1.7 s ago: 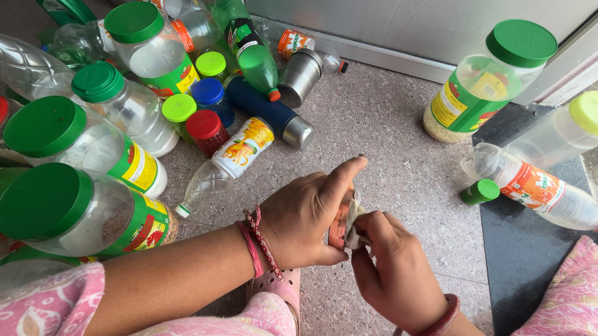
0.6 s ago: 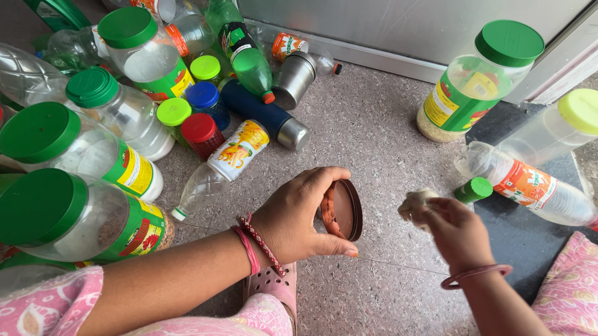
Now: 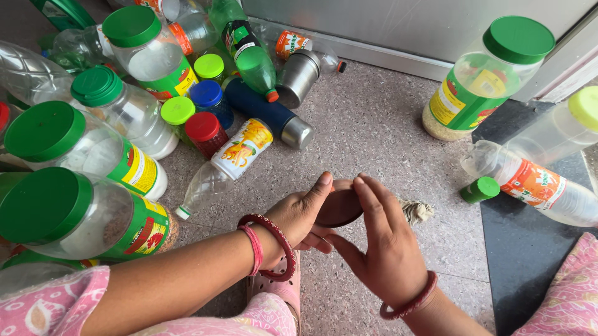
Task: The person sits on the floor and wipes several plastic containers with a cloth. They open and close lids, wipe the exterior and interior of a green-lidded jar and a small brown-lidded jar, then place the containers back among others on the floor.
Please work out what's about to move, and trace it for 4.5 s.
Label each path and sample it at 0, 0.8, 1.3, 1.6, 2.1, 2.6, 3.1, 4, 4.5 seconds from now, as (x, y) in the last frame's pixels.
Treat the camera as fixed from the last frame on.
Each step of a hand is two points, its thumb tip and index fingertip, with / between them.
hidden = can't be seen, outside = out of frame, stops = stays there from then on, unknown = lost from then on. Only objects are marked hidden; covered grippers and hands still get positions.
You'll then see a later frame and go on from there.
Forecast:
small textured clear jar of brown seeds: hidden (329, 206) (329, 206) (326, 208) (335, 210) (332, 223) (331, 225) (325, 224) (349, 215)
copper-brown jar lid: (338, 203) (354, 184) (338, 196) (337, 197) (371, 205) (366, 222) (362, 222) (353, 222) (380, 190)
left hand: (327, 175)/(347, 192) (320, 188)/(307, 174) (318, 190)/(294, 164) (319, 196)/(299, 171) (335, 255)/(338, 171) (336, 256)/(348, 188) (333, 260)/(346, 191) (326, 257)/(339, 189) (368, 248)/(347, 170)
right hand: (331, 237)/(358, 179) (341, 207)/(359, 150) (343, 221)/(336, 173) (339, 223)/(338, 177) (352, 232)/(374, 182) (347, 267)/(368, 181) (356, 254)/(367, 191) (346, 255)/(351, 189) (400, 203)/(375, 180)

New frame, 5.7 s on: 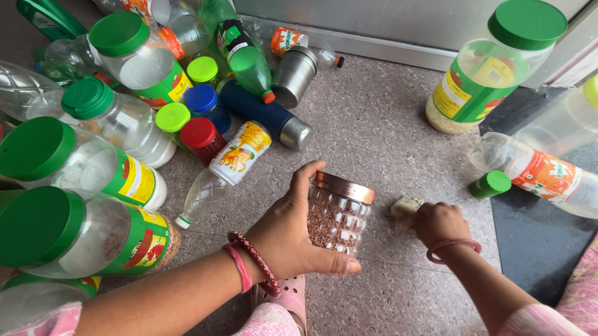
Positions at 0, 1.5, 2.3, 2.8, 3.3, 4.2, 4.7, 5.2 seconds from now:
small textured clear jar of brown seeds: (336, 220) (321, 207) (319, 203) (310, 195) (317, 208) (318, 229) (311, 225) (322, 238)
copper-brown jar lid: (344, 188) (321, 166) (326, 162) (317, 158) (324, 164) (345, 223) (335, 213) (351, 233)
beige wiping cloth: (406, 212) (362, 222) (366, 191) (344, 246) (365, 198) (364, 192) (363, 211) (371, 200)
left hand: (354, 270)/(318, 159) (331, 218)/(301, 145) (348, 230)/(307, 137) (334, 208)/(289, 137) (337, 206)/(321, 156) (349, 258)/(342, 169) (332, 244)/(335, 169) (337, 261)/(351, 185)
right hand: (415, 214)/(419, 215) (363, 238)/(362, 215) (362, 221)/(361, 196) (350, 269)/(339, 246) (356, 220)/(357, 191) (360, 246)/(367, 205) (370, 249)/(366, 226) (380, 226)/(371, 203)

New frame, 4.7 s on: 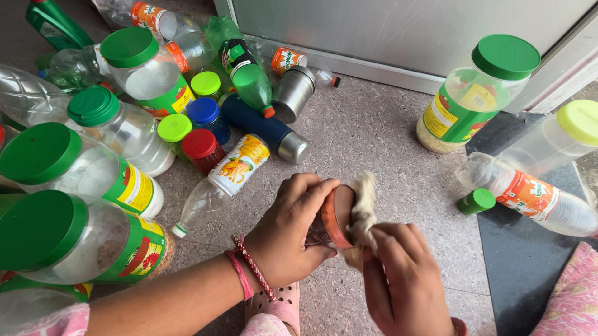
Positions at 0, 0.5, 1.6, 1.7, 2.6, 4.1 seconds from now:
small textured clear jar of brown seeds: (317, 227) (326, 239) (353, 222) (360, 213) (421, 167) (400, 188)
copper-brown jar lid: (339, 217) (353, 234) (378, 211) (388, 202) (435, 157) (418, 175)
beige wiping cloth: (363, 217) (370, 207) (392, 252) (395, 236) (442, 201) (282, 230)
left hand: (333, 249)/(336, 180) (337, 265)/(351, 194) (347, 235)/(369, 176) (354, 230)/(379, 165) (358, 251)/(365, 179) (111, 228)/(45, 183)
right hand: (368, 253)/(364, 231) (377, 232)/(369, 210) (351, 252)/(386, 181) (359, 239)/(390, 173) (428, 177)/(444, 142) (272, 205)/(274, 195)

